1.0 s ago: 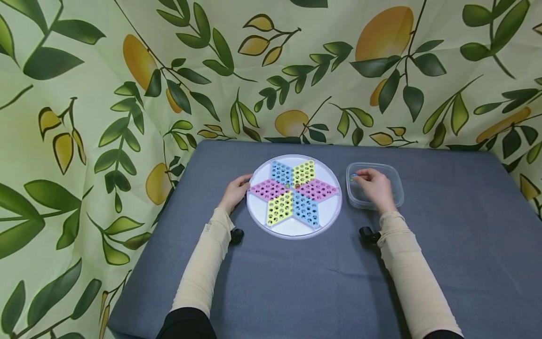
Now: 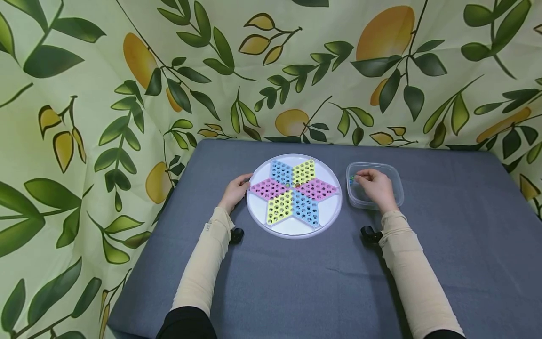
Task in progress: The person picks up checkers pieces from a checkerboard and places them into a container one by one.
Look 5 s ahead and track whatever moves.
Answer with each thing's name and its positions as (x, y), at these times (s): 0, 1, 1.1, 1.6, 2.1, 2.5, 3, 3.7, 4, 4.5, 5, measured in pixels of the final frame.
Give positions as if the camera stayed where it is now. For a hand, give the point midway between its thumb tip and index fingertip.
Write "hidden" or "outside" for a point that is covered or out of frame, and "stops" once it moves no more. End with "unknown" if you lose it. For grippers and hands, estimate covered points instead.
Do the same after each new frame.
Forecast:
amber glass marble: (297, 186) (297, 186) (297, 186) (297, 186) (297, 186) (297, 186) (297, 186) (296, 186) (296, 186) (297, 184) (317, 173)
right hand: (362, 176) (357, 169) (354, 167) (328, 166) (306, 175) (302, 180) (300, 183) (298, 186) (299, 186) (299, 186) (320, 173)

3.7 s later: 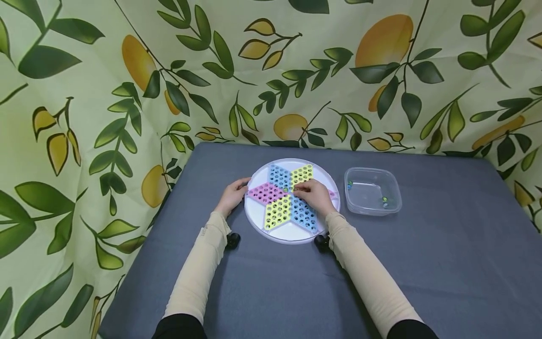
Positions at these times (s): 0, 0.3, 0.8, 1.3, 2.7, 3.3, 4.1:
amber glass marble: (295, 190) (294, 190) (295, 188) (315, 177) (354, 180) stops
right hand: (297, 191) (297, 190) (297, 190) (318, 177) (359, 178) stops

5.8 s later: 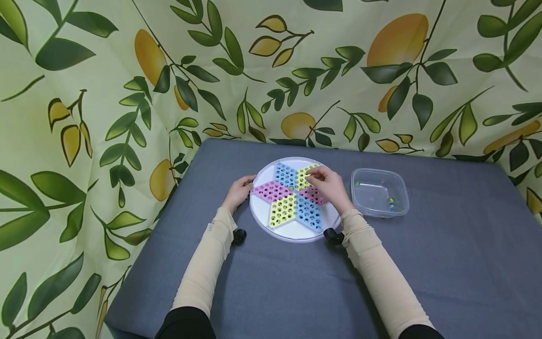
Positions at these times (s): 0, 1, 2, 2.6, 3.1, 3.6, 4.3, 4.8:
yellow-green glass marble: (291, 188) (291, 188) (291, 189) (292, 189) (297, 186) (305, 180) (330, 176) (347, 173)
right hand: (311, 176) (295, 188) (295, 189) (296, 189) (300, 187) (308, 181) (333, 176) (350, 174)

